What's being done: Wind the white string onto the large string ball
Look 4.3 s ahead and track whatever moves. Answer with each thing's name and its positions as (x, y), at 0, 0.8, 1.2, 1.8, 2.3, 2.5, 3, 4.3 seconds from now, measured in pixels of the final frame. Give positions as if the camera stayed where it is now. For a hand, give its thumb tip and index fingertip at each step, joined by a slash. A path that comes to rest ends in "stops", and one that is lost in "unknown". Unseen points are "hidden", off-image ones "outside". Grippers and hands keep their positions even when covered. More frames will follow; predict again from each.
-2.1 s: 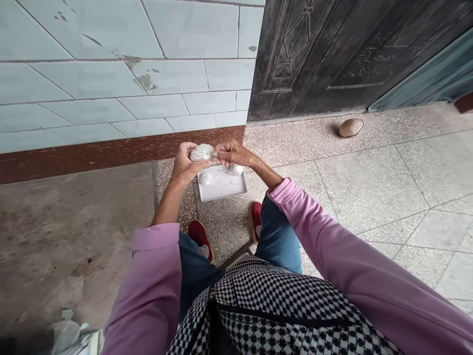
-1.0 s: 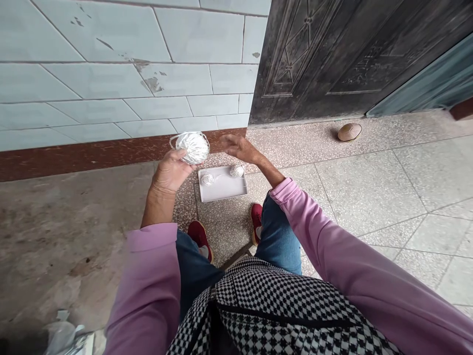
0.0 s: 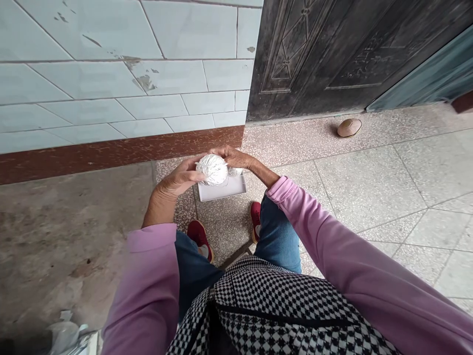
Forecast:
large white string ball: (212, 169) (194, 152) (193, 153) (214, 165) (203, 153) (196, 149) (199, 155) (188, 147)
left hand: (204, 177)/(212, 163) (195, 155)/(194, 146) (197, 155)/(185, 142) (217, 175)/(214, 156) (202, 160)/(202, 145) (193, 153)/(193, 140) (207, 163)/(199, 150) (188, 150)/(182, 141)
right hand: (210, 168)/(207, 163) (213, 150)/(207, 147) (209, 161)/(211, 168) (206, 143)/(218, 152) (207, 145)/(217, 152) (207, 153)/(212, 160) (194, 150)/(210, 163) (201, 159)/(207, 165)

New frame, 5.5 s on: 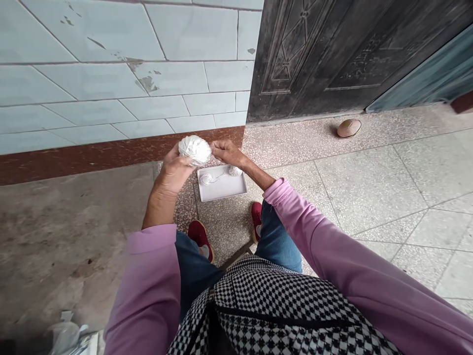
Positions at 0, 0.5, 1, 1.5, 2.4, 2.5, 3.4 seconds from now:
large white string ball: (194, 150) (190, 148) (214, 165) (193, 149) (211, 162) (214, 163) (194, 147)
left hand: (194, 155)/(191, 144) (197, 153)/(180, 144) (217, 175)/(213, 157) (192, 155)/(189, 143) (215, 173)/(208, 156) (216, 172)/(212, 154) (195, 149)/(185, 140)
right hand: (193, 145)/(213, 153) (192, 159)/(202, 169) (207, 136)/(217, 149) (199, 148)/(212, 157) (203, 128)/(221, 145) (203, 129)/(223, 143) (208, 158)/(208, 160)

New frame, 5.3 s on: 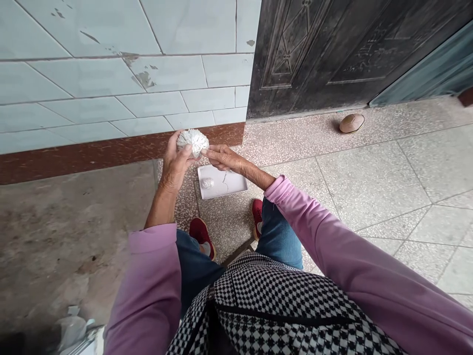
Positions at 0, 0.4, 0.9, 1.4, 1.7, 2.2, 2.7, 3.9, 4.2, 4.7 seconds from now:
large white string ball: (193, 143) (191, 145) (182, 145) (209, 159) (213, 161) (189, 143) (202, 154) (189, 143) (189, 147) (207, 158)
left hand: (194, 143)/(187, 132) (189, 145)/(184, 137) (188, 147)/(174, 137) (214, 158)/(211, 154) (211, 161)/(211, 157) (184, 143)/(185, 140) (207, 157)/(198, 147) (190, 145)/(185, 140) (197, 147)/(183, 141) (212, 158)/(209, 155)
right hand: (189, 150)/(204, 156) (188, 149)/(202, 159) (191, 160)/(200, 167) (206, 141)/(218, 151) (195, 141)/(220, 146) (203, 151)/(209, 159) (194, 140)/(212, 153) (200, 151)/(208, 158) (195, 160)/(202, 167) (196, 135)/(218, 145)

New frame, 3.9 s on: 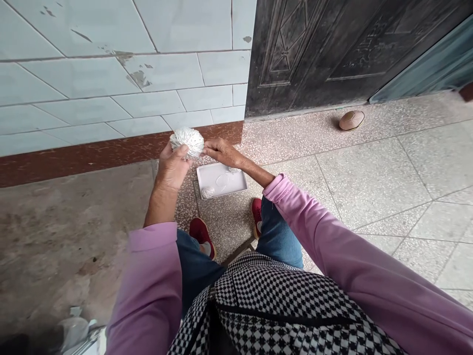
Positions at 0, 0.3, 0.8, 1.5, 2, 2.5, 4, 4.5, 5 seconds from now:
large white string ball: (187, 143) (187, 147) (206, 158) (190, 148) (189, 151) (204, 161) (205, 161) (193, 148) (192, 147)
left hand: (188, 145)/(183, 140) (195, 146)/(181, 141) (210, 157)/(208, 154) (187, 145)/(189, 146) (199, 150)/(187, 146) (202, 155)/(203, 154) (207, 167)/(206, 148) (187, 148)/(189, 140) (185, 144)/(188, 140)
right hand: (199, 150)/(206, 157) (194, 160)/(201, 167) (194, 135)/(216, 145) (193, 143)/(210, 148) (189, 153)/(204, 162) (187, 136)/(212, 145) (187, 136)/(214, 144) (193, 136)/(199, 143) (191, 162)/(189, 145)

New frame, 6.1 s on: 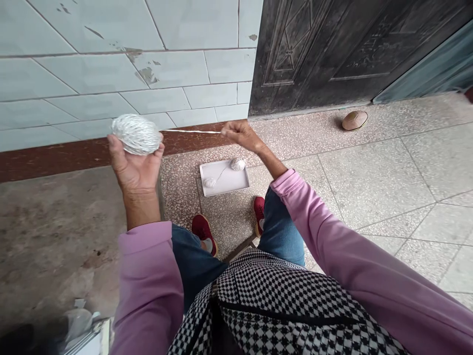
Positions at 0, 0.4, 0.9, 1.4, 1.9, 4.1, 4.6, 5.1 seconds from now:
large white string ball: (137, 134) (83, 140) (185, 139) (188, 144) (201, 150) hidden hidden (194, 136)
left hand: (111, 131)/(141, 137) (65, 146)/(108, 145) (171, 133)/(177, 133) (199, 147)/(186, 137) (201, 152)/(201, 142) unknown
right hand: (218, 132)/(226, 137) (264, 129)/(262, 133) (194, 142)/(199, 150) (193, 145)/(205, 156) (202, 131)/(216, 143) unknown

